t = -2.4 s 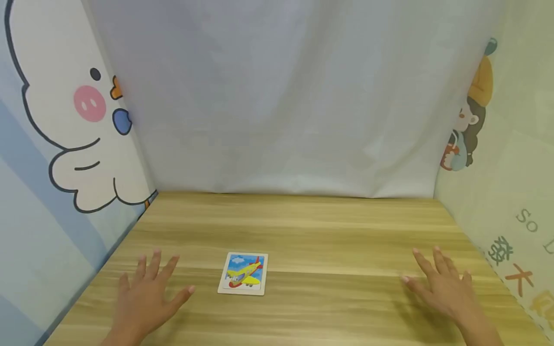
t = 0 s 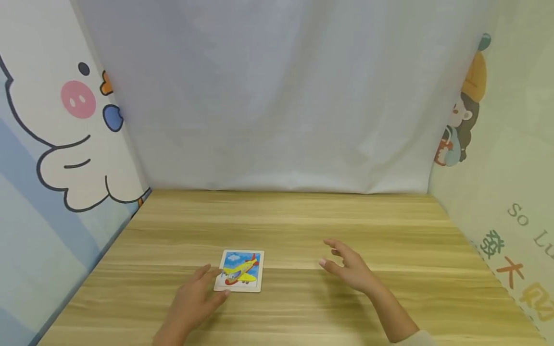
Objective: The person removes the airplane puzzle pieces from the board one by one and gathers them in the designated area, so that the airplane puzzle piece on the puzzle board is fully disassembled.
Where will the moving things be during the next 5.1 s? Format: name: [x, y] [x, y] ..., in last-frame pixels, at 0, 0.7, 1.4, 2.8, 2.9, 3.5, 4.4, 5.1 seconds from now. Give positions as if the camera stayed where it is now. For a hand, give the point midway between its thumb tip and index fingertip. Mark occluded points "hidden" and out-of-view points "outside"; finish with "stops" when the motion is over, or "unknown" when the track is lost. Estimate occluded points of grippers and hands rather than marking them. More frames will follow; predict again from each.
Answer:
left hand: [226, 274] [237, 277] [242, 285] stops
right hand: [316, 245] [290, 243] [266, 242] [234, 254] stops

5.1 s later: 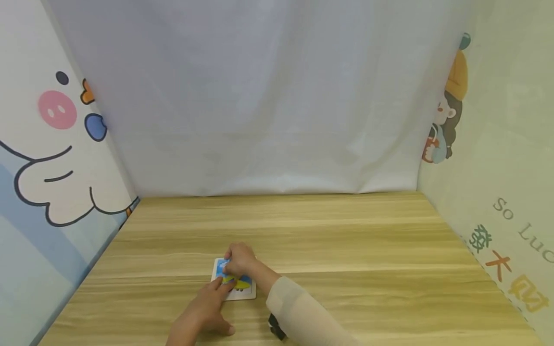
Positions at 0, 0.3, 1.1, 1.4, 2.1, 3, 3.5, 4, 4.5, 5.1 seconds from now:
blue puzzle piece with white cloud: [223, 264] [223, 263] [227, 257] [236, 256] [260, 256] [275, 243] stops
right hand: [225, 261] [226, 258] [228, 249] [236, 249] [259, 248] [274, 235] [271, 236] [272, 234] [263, 237] [243, 247]

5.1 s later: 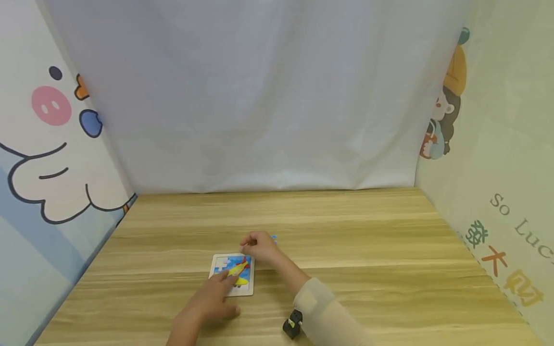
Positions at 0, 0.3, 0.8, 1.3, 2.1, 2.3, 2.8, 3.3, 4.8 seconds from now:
blue sky puzzle piece with white tab: [234, 259] [234, 259] [234, 259] [234, 259] [234, 259] [234, 259] [233, 259] [233, 258] [250, 255]
right hand: [241, 244] [234, 249] [233, 259] [233, 259] [232, 258] [232, 258] [233, 257] [234, 255] [253, 248]

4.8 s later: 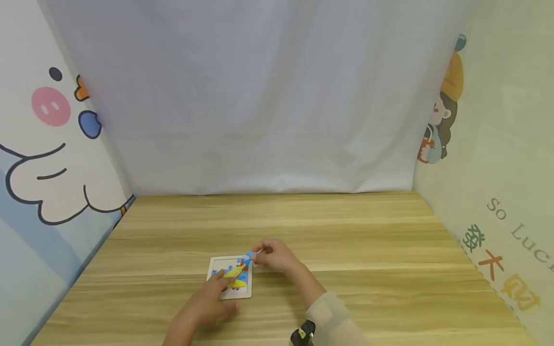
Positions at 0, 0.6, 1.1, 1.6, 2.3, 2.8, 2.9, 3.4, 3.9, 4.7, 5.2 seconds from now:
blue sky puzzle piece with white tab: [248, 258] [268, 253] [279, 255] [287, 246] [292, 241] stops
left hand: [238, 286] [247, 282] [250, 289] unknown
right hand: [251, 250] [268, 247] [277, 245] [286, 238] [290, 233] [288, 234] [288, 234] [290, 234] [287, 235] [262, 246] [248, 256]

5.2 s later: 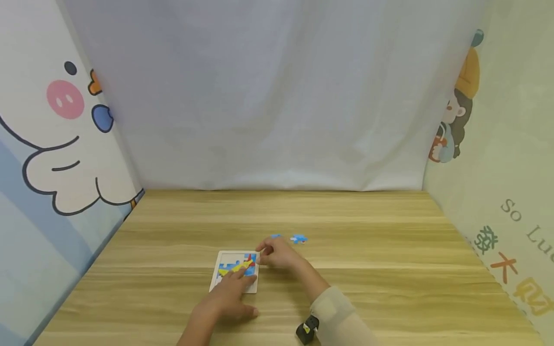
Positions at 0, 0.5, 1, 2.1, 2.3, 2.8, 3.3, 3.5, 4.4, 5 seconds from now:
puzzle piece with red and yellow airplane tail: [249, 260] [249, 260] [249, 260] [249, 258] [250, 253] [253, 256] [270, 253] [278, 251] [305, 242] [320, 236]
right hand: [255, 251] [251, 255] [252, 255] [251, 252] [250, 247] [253, 249] [271, 245] [277, 245] [303, 236] [317, 231]

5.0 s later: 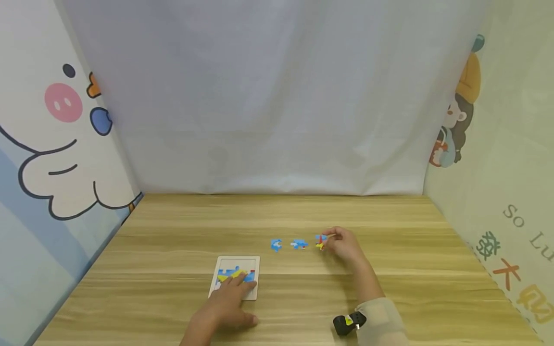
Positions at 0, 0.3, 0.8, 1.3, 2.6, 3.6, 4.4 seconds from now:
right hand: [318, 235] [321, 237] [321, 237] [321, 237] [294, 242] [246, 255] [232, 267]

